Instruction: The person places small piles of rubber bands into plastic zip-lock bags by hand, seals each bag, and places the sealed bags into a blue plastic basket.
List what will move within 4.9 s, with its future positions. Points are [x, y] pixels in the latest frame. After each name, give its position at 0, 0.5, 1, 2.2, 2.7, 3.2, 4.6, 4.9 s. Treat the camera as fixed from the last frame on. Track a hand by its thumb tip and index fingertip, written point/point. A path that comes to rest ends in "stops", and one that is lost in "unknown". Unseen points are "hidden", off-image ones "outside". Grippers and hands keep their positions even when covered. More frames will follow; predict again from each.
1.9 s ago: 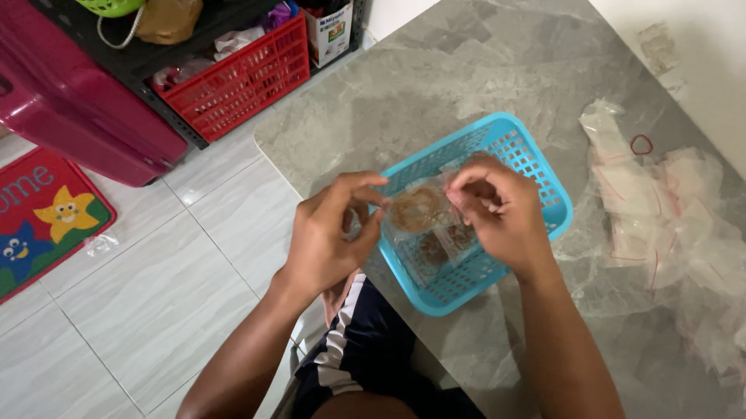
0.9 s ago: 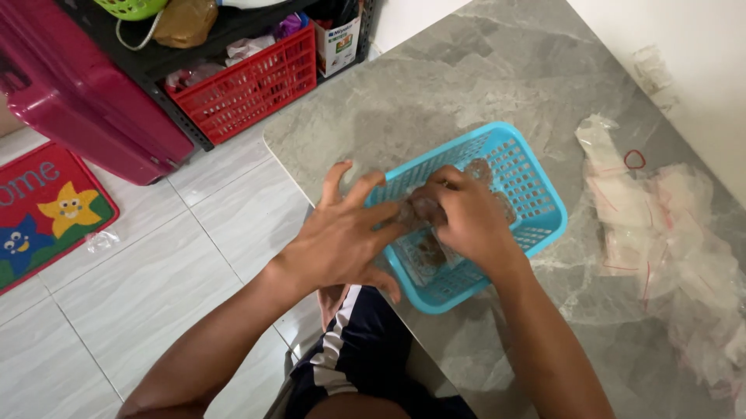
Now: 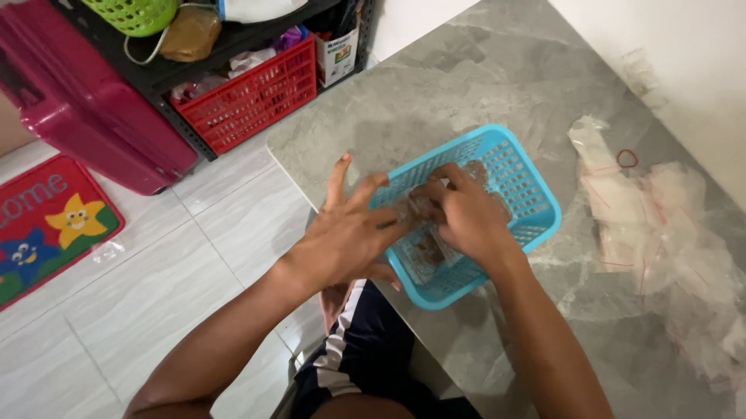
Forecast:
clear zip-lock bag: hidden hidden hidden [653, 323] [666, 332] [672, 334] [682, 336] [682, 338]
left hand: [395, 285]/[403, 227] [497, 377]/[492, 303] [588, 411]/[626, 355] [636, 309]/[644, 310] [669, 328]/[665, 319] [671, 332]/[672, 324] [656, 336]/[698, 324] [663, 341]/[697, 332]
right hand: [430, 211]/[423, 197] [581, 237]/[584, 220] [630, 338]/[653, 318] [653, 340]/[666, 323] [666, 338]/[669, 337] [659, 343]/[675, 341] [685, 354]/[684, 347] [675, 350]/[677, 336]

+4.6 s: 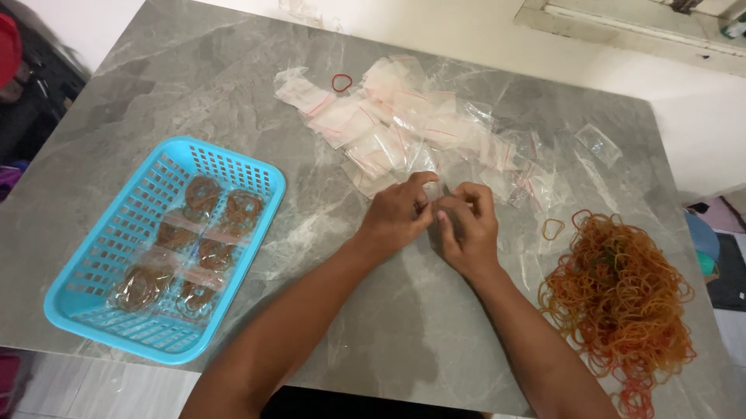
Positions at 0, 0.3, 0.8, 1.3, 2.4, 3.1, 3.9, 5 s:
clear zip-lock bag: [435, 196] [438, 197] [442, 201] [438, 202] [436, 191] [447, 204] [440, 201] [448, 205]
left hand: [429, 208]/[438, 178] [433, 209]/[441, 184] [448, 219]/[444, 179] [429, 197]/[422, 168] [418, 178]/[408, 161] [446, 227]/[460, 184] [447, 217]/[445, 181] [454, 224]/[444, 181]
right hand: [442, 209]/[438, 204] [439, 210]/[431, 199] [457, 199]/[447, 195] [463, 201]/[456, 196] [462, 199]/[456, 190] [458, 226]/[447, 210] [440, 231]/[439, 209] [438, 229]/[434, 215]

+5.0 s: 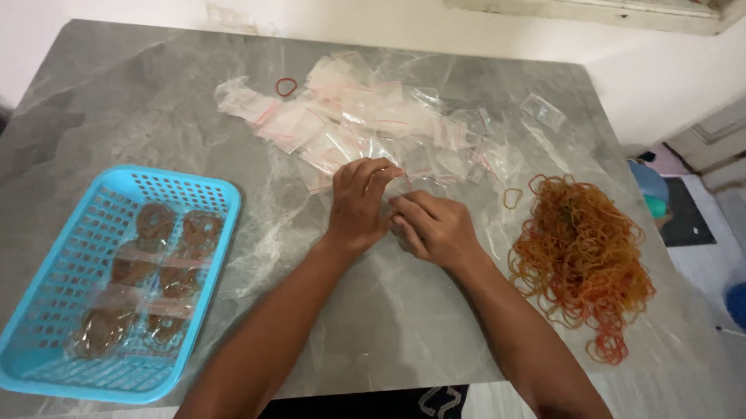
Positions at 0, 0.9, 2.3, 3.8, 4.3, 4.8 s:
yellow rubber band: [512, 198] hidden hidden [421, 208] [405, 192] hidden
left hand: [416, 210]/[399, 169] [425, 217]/[419, 175] [418, 202]/[397, 162] [423, 218]/[411, 181] [416, 210]/[403, 170] [422, 214]/[409, 174]
right hand: [398, 217]/[393, 204] [501, 205]/[508, 202] [497, 190]/[497, 182] [430, 208]/[427, 204] [419, 188]/[419, 184] [441, 206]/[449, 197]

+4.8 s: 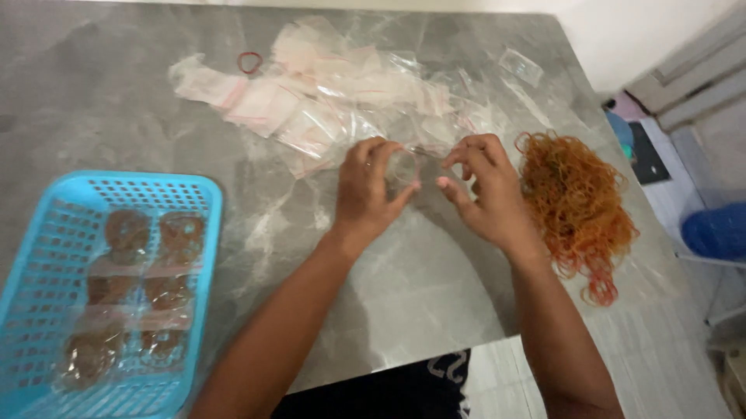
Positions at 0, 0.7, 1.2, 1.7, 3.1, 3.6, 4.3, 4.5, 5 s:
clear zip-lock bag: [404, 168] [402, 170] [397, 170] [388, 158] [388, 161] stops
tan rubber band: hidden [512, 228] [447, 150] [390, 156] hidden hidden hidden hidden hidden
tan rubber band: hidden hidden hidden [404, 212] [391, 161] hidden hidden hidden hidden
tan rubber band: hidden hidden hidden hidden hidden hidden hidden [512, 222] [433, 148]
left hand: [417, 186]/[401, 145] [421, 182]/[400, 148] [415, 185]/[396, 147] [401, 177]/[378, 140] [401, 179]/[386, 145] [406, 170]/[387, 146] [403, 176]/[382, 147] stops
right hand: [439, 176]/[446, 165] [511, 233]/[513, 231] [467, 154]/[469, 153] [408, 147]/[407, 145] [404, 156]/[408, 157] [393, 168]/[395, 158] [510, 232]/[509, 216] [518, 232]/[512, 227] [450, 151]/[454, 148]

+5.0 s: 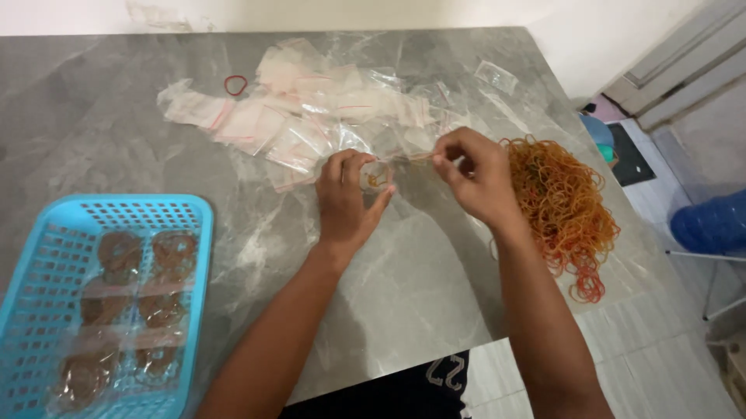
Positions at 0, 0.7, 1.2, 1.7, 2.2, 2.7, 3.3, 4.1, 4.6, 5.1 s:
tan rubber band: [415, 157] [379, 172] [381, 171] [378, 171] hidden hidden hidden hidden hidden hidden
orange rubber band: hidden hidden hidden hidden hidden [506, 146] [414, 154] [383, 177] hidden hidden
right hand: [431, 159]/[434, 156] [396, 164]/[397, 161] [394, 170]/[399, 160] [390, 170]/[385, 166] [463, 153]/[470, 134] [509, 159]/[506, 154] [427, 150]/[432, 150] [387, 176]/[388, 175] [372, 196]/[380, 190] [422, 153]/[421, 156]

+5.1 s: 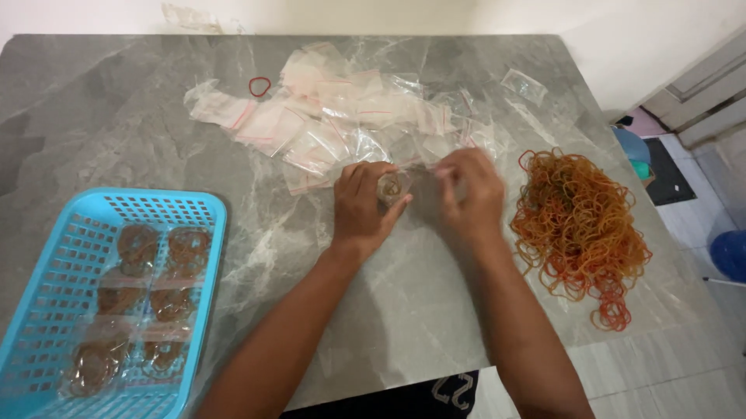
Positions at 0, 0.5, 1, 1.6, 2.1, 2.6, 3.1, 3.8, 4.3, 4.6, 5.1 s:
red rubber band: [527, 159] [518, 163] [437, 160] [406, 180] [406, 184] [401, 182] [396, 180] hidden hidden hidden hidden
orange rubber band: hidden hidden hidden hidden hidden hidden hidden hidden [537, 163] [531, 162] [425, 165]
right hand: [438, 165]/[438, 168] [520, 171]/[518, 171] [461, 159]/[455, 158] [428, 173]/[425, 174] [423, 178]/[417, 175] [394, 200]/[391, 191] [407, 191]/[416, 174] [448, 166]/[451, 164] [532, 179]/[535, 169] [530, 165]/[534, 160] [436, 165]/[437, 165]

